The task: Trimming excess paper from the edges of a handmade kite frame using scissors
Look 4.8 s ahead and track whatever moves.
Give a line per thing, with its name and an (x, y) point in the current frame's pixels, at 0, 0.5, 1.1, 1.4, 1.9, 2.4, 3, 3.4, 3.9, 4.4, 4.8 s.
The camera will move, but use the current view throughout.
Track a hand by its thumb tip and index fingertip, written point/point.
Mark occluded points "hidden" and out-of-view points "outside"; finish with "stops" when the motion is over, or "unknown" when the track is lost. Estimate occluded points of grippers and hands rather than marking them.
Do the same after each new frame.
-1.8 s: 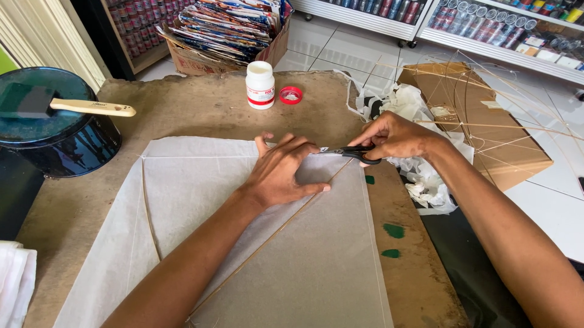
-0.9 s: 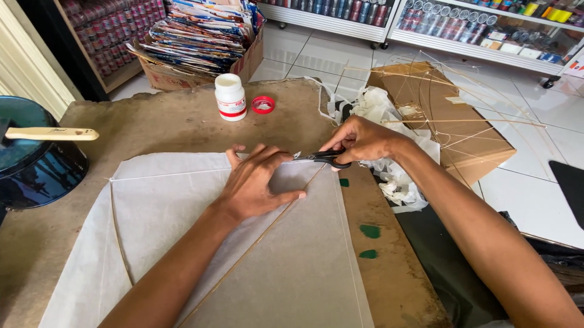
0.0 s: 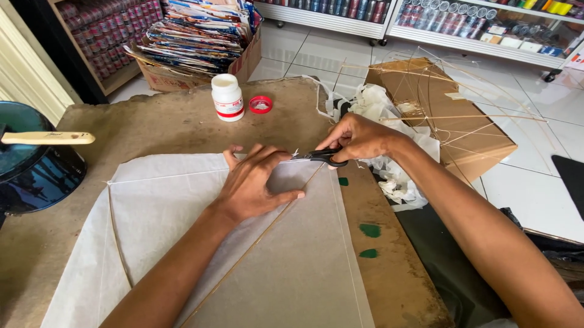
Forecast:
black-handled scissors: (318, 156) (321, 155) (308, 155) (306, 157) (307, 157) (304, 159) (301, 158) (301, 158) (302, 158) stops
left hand: (299, 194)/(291, 161) (298, 196)/(291, 161) (298, 194)/(289, 159) (300, 193)/(289, 159) (288, 181)/(283, 153) (259, 162)/(269, 149) (264, 155)/(268, 152) (268, 160)/(268, 156) (268, 159)/(270, 152) (269, 160)/(271, 146) (267, 159)/(271, 144)
right hand: (333, 167)/(316, 150) (336, 169)/(320, 149) (322, 170)/(310, 149) (322, 170)/(309, 150) (323, 169)/(311, 149) (316, 174)/(309, 154) (315, 173)/(308, 151) (317, 172)/(310, 150) (316, 175)/(308, 157) (317, 171)/(309, 155) (318, 170)/(311, 150)

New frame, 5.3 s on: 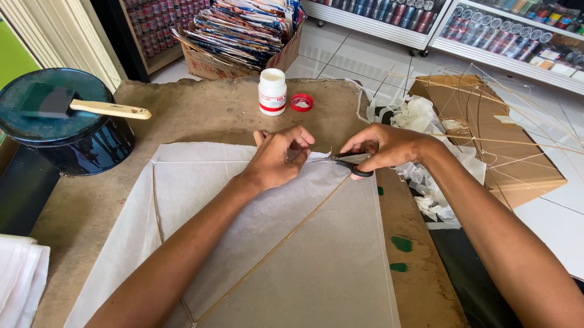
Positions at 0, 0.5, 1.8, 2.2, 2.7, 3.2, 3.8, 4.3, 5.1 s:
black-handled scissors: (341, 160) (339, 161) (342, 160) (340, 159) (333, 159) (336, 159) (332, 159) stops
right hand: (352, 176)/(344, 153) (353, 178)/(341, 154) (356, 176)/(340, 156) (353, 179)/(336, 157) (346, 177)/(330, 155) (347, 176)/(331, 157) (344, 174)/(329, 155) (341, 174)/(327, 154) (339, 174)/(324, 155)

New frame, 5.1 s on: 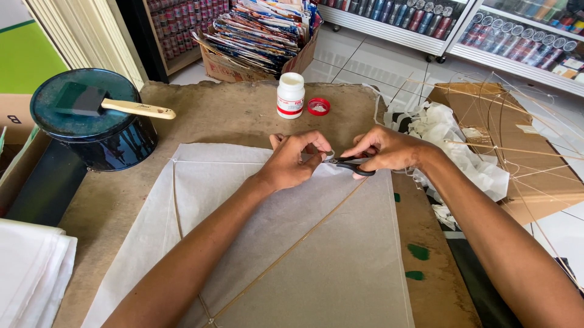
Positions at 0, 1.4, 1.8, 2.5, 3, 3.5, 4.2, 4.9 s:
black-handled scissors: (344, 162) (340, 162) (338, 161) (336, 161) (334, 158) stops
left hand: (324, 158)/(329, 152) (301, 157)/(305, 158) stops
right hand: (355, 179)/(340, 160) (354, 177)/(339, 159) (351, 177)/(336, 158) (348, 178)/(332, 159) (344, 178)/(326, 157) (343, 177)/(325, 158) (345, 175)/(330, 157) (341, 176)/(325, 156)

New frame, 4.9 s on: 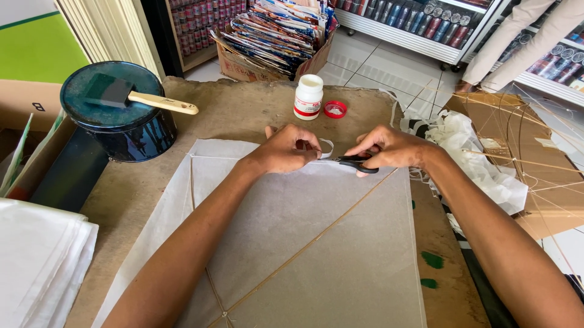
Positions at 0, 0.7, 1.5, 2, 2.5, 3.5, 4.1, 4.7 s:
black-handled scissors: (347, 160) (343, 160) (337, 162) (336, 161) (335, 161) (332, 160) (328, 160) (327, 160)
left hand: (317, 156)/(321, 158) (320, 157)/(321, 156) (319, 155)/(320, 155) (318, 155)/(321, 155) (318, 155)/(321, 155) (317, 156)/(321, 156) (316, 155)/(320, 154) (274, 147)/(274, 156)
right hand: (357, 179)/(341, 158) (354, 180)/(338, 159) (346, 179)/(334, 163) (346, 177)/(331, 162) (346, 175)/(330, 161) (342, 174)/(326, 160) (338, 176)/(322, 161) (339, 173)/(323, 156)

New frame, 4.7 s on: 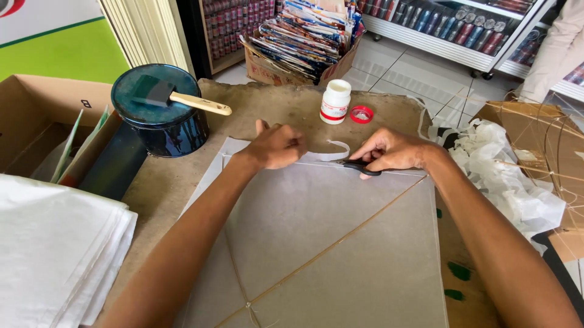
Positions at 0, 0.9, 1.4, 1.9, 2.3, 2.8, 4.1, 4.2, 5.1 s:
black-handled scissors: (351, 164) (337, 124) (343, 139) (353, 139) (355, 154) (346, 146) (335, 166) (333, 167) (343, 165)
white paper kite with bamboo frame: (308, 246) (303, 242) (301, 251) (302, 256) (301, 258) (312, 257) (310, 252) stops
left hand: (300, 150)/(299, 158) (295, 152)/(294, 154) (298, 156)/(298, 154) (307, 161)/(307, 157) (306, 158)/(308, 155) (304, 153)/(304, 152) stops
right hand: (363, 178)/(348, 160) (336, 144)/(340, 120) (351, 162)/(354, 136) (357, 161)/(363, 137) (353, 177)/(360, 151) (351, 167)/(354, 140) (345, 185)/(342, 161) (344, 187)/(340, 163) (357, 180)/(351, 158)

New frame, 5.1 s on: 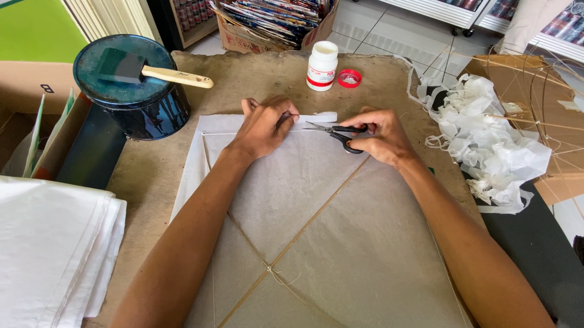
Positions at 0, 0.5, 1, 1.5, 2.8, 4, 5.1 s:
black-handled scissors: (336, 133) (336, 130) (330, 129) (323, 126) stops
right hand: (350, 147)/(343, 125) (348, 143)/(342, 122) (343, 143)/(335, 121) (338, 141)/(328, 119) (339, 137)/(327, 118) (337, 138)/(324, 118) (335, 136)/(322, 117)

